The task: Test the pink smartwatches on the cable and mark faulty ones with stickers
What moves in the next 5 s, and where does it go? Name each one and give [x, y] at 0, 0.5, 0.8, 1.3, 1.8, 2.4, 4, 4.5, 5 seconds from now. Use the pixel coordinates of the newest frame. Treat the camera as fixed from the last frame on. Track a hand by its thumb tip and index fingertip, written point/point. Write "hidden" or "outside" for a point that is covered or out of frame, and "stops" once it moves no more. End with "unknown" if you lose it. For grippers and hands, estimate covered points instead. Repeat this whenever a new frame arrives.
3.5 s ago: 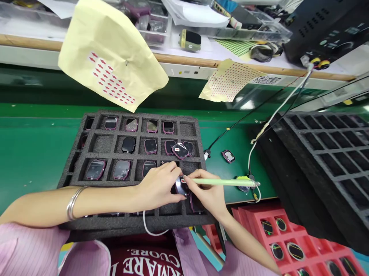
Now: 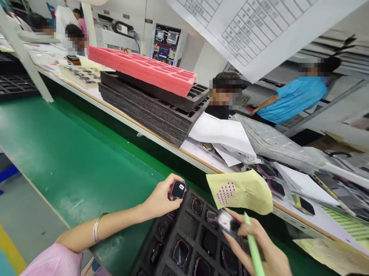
light green pen: [254, 247] [221, 190] [196, 195] [142, 206] [202, 158] [211, 196] [143, 65] [134, 99] outside
pink smartwatch with lit screen: [227, 222] [195, 181] [169, 179] [121, 175] [174, 114] [187, 156] [146, 44] [140, 39] hidden
pink smartwatch with sticker: [178, 189] [171, 265] outside outside [101, 8] [162, 47] hidden [160, 48] hidden
left hand: [180, 198]/[183, 184] outside/[182, 256] outside outside [126, 50]/[126, 31] [165, 67]/[168, 51] [89, 132]/[96, 133] [73, 275]/[82, 274] outside
right hand: [231, 236]/[241, 238] [197, 192]/[209, 188] unknown

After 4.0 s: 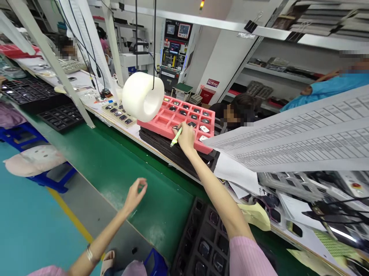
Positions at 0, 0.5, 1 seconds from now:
light green pen: [176, 136] [176, 174] outside
left hand: [146, 185]/[147, 182] [147, 263]/[149, 262] [182, 272]/outside
right hand: [174, 128]/[178, 128] [172, 160]/[172, 156] outside

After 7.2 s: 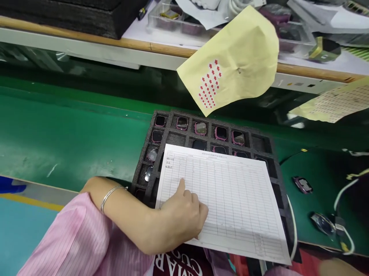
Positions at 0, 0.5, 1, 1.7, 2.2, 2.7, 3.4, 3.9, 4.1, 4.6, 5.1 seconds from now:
light green pen: hidden [311, 186] [276, 175] [277, 177] [274, 179] [281, 179] [286, 177] [276, 178] [272, 175] [279, 176] [277, 180]
white paper record form: [225, 203] [217, 201] [217, 197] stops
left hand: [199, 227]/[192, 208] [197, 242]/[193, 207] [211, 233]/[197, 209] [209, 226]/[200, 207] [209, 226]/[200, 207] [208, 228]/[199, 208] [208, 230]/[199, 207] [208, 228]/[199, 208] [208, 229]/[199, 208] [208, 232]/[197, 208] [207, 232]/[196, 209]

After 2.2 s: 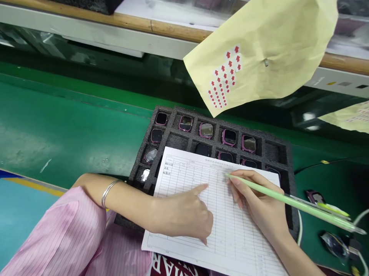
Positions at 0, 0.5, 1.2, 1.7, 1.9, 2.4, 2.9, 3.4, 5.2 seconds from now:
light green pen: [293, 202] [302, 204] [309, 201] [296, 203] [290, 198] [298, 199] [294, 202] [290, 200] [325, 221]
white paper record form: [218, 212] [218, 212] [218, 212] [218, 212] [218, 212] [218, 212] [218, 212] [218, 212] outside
left hand: [205, 242]/[197, 219] [204, 244]/[196, 220] [205, 245]/[197, 218] [204, 243]/[197, 220] [204, 244]/[196, 220] [204, 247]/[195, 220] [203, 247]/[192, 221] [204, 248]/[195, 220] outside
right hand: [231, 176]/[232, 176] [241, 178]/[241, 175] [242, 177]/[245, 181] [234, 182]/[236, 182] [231, 178]/[233, 178] [237, 183]/[241, 190] [236, 185]/[238, 192] [236, 184]/[239, 192] [341, 214]/[317, 195]

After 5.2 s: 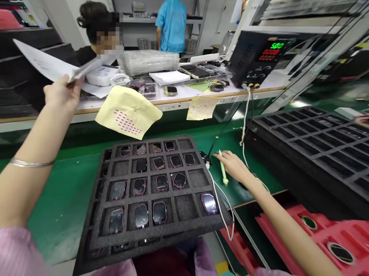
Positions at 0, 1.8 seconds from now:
pink smartwatch: [162, 182] [137, 161]
pink smartwatch: [179, 180] [154, 163]
left hand: [70, 79]/[70, 73] [116, 190]/[118, 181]
right hand: [223, 159]/[213, 156] [130, 188]/[132, 165]

